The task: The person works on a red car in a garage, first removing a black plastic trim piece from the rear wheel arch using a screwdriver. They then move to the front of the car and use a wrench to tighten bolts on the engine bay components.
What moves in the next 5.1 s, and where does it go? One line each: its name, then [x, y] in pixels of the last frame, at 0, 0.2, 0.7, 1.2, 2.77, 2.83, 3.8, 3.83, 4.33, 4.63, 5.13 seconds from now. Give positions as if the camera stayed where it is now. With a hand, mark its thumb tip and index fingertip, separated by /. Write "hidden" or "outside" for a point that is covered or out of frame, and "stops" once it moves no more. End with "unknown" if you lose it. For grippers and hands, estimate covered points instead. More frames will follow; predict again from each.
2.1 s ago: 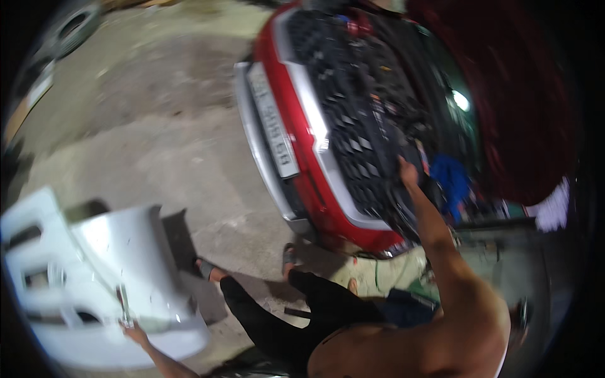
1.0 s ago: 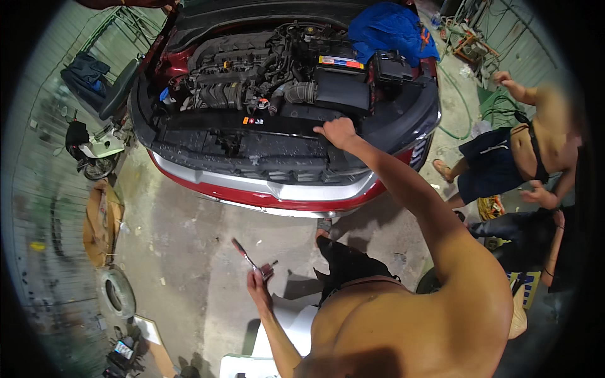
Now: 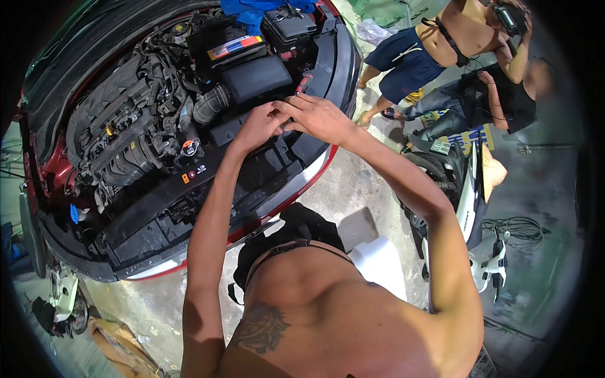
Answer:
ratchet wrench with red handle: [297, 93] [304, 98] [303, 112] [273, 119] [282, 110] [295, 111] [268, 101] [288, 101] [289, 113] [279, 116] [274, 99]
left hand: [286, 113]/[289, 114] [293, 115]/[293, 118] [284, 132]/[286, 125] [277, 126]/[274, 127] [273, 126]/[273, 124] [272, 129]/[269, 127] stops
right hand: [289, 129]/[278, 105] [292, 126]/[287, 110] [288, 129]/[287, 117] [277, 131]/[281, 118] [272, 134]/[278, 125] [270, 136]/[275, 125] [272, 136]/[274, 125] [274, 135]/[276, 124] [274, 133]/[273, 125] [271, 132]/[272, 125] [277, 135]/[277, 122]

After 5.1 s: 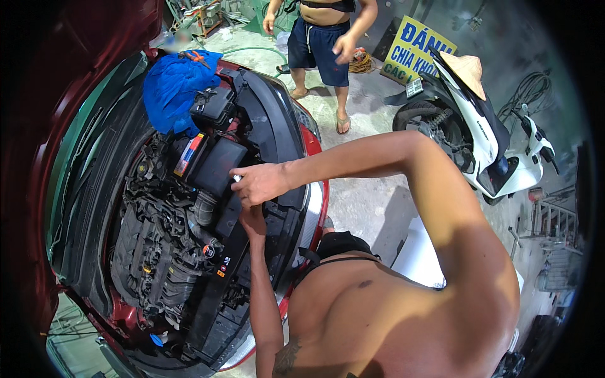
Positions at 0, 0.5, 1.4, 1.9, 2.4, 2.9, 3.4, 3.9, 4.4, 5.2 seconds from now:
ratchet wrench with red handle: [237, 178] [280, 200] [245, 173] [274, 206] [268, 182] [236, 177] [263, 165] [255, 183] [255, 183] [277, 195]
right hand: [257, 204]/[249, 195] [262, 200]/[264, 196] [251, 203]/[251, 198] [256, 206]/[254, 200] [253, 206]/[249, 201] [253, 204]/[251, 200] [249, 199]/[246, 193] [245, 200]/[244, 196] [253, 206]/[245, 196] [257, 203]/[259, 198]

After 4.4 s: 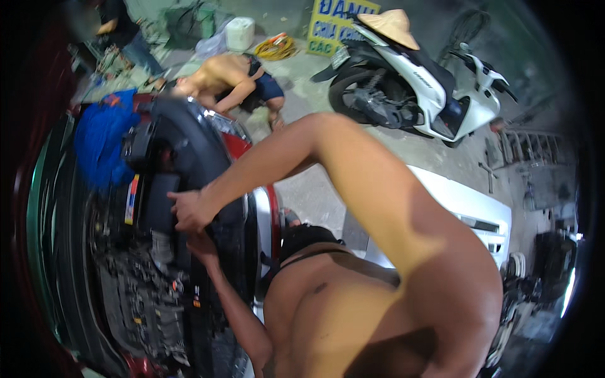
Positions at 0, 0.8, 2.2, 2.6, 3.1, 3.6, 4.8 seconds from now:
ratchet wrench with red handle: [194, 210] [217, 215] [176, 209] [174, 199] [172, 197] [190, 196] [207, 217]
left hand: [197, 225]/[198, 221] [200, 224]/[200, 223] [209, 212]/[209, 208] [208, 201]/[208, 201] [209, 209]/[207, 206] [204, 223]/[205, 218] [201, 224]/[205, 225]
right hand: [198, 233]/[188, 226] [200, 230]/[200, 224] [203, 219]/[195, 222] [199, 212]/[187, 220] [192, 215]/[183, 215] [200, 223]/[190, 216] [201, 227]/[202, 222]

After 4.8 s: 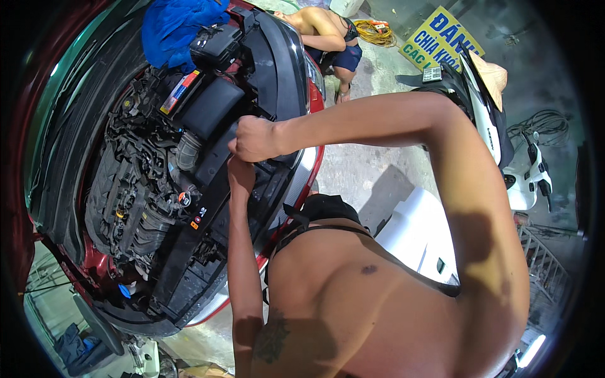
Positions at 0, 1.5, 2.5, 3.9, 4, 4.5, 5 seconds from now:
ratchet wrench with red handle: [257, 144] [271, 149] [244, 106] [264, 137] [267, 149] [257, 116] [267, 163]
left hand: [247, 147]/[248, 150] [246, 145]/[246, 146] [254, 146]/[259, 147] [246, 126]/[252, 145] [250, 124]/[251, 146] [261, 130]/[249, 132] [252, 121]/[253, 147]
right hand: [247, 150]/[250, 146] [241, 154]/[245, 138] [246, 122]/[233, 119] [268, 114]/[263, 126] [270, 144]/[267, 156] [244, 72]/[246, 82] [274, 176]/[280, 168]

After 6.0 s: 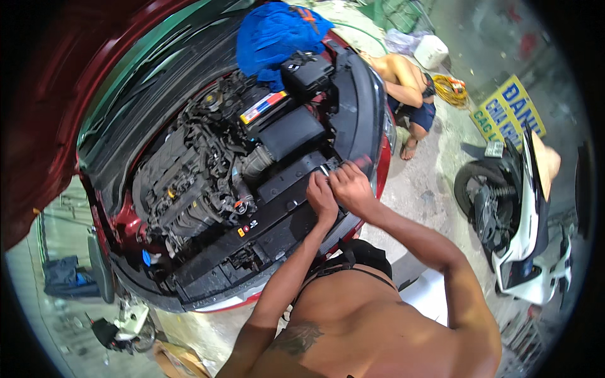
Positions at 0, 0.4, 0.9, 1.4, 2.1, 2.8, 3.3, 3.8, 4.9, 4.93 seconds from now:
ratchet wrench with red handle: [342, 167] [330, 165] [333, 188] [330, 170] [342, 177] [339, 173] [331, 162] [334, 163] [338, 172] [336, 177]
left hand: [320, 170]/[324, 178] [328, 173]/[328, 177] [330, 151]/[325, 166] [321, 180]/[315, 174] [337, 160]/[336, 165] [317, 151]/[317, 164] [324, 166]/[325, 174] [328, 171]/[329, 180] [318, 152]/[320, 166] [318, 150]/[319, 164]
right hand: [334, 187]/[337, 182] [342, 177]/[334, 165] [337, 201]/[341, 193] [326, 178]/[319, 168] [348, 185]/[341, 175] [336, 181]/[343, 170] [339, 162]/[335, 151] [340, 158]/[340, 151] [340, 180]/[341, 170] [339, 186]/[342, 175]

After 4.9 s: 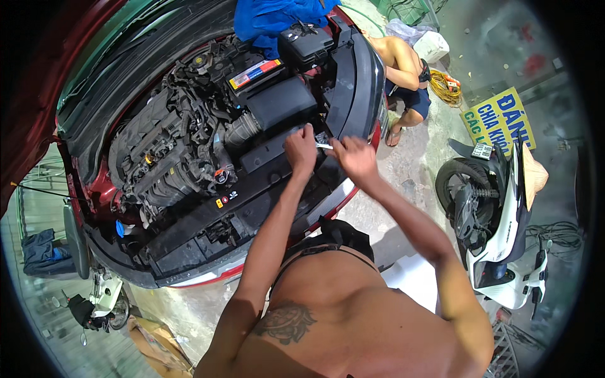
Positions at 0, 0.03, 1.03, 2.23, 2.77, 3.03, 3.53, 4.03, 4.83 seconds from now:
ratchet wrench with red handle: [329, 147] [326, 152] [320, 159] [321, 180] [322, 144] [323, 169] [324, 165] [322, 170] [276, 157]
left hand: [310, 125]/[310, 139] [310, 122]/[309, 138] [298, 120]/[308, 134] [313, 142]/[315, 145] [313, 145]/[311, 145] [322, 136]/[321, 138] [325, 182]/[328, 182] [323, 168]/[342, 182] [247, 143]/[259, 150]
right hand: [331, 156]/[332, 145] [328, 161]/[333, 151] [331, 177]/[341, 170] [337, 200]/[338, 192] [322, 134]/[324, 131] [331, 182]/[329, 173] [313, 158]/[319, 155] [284, 156]/[291, 148] [295, 155]/[295, 155]

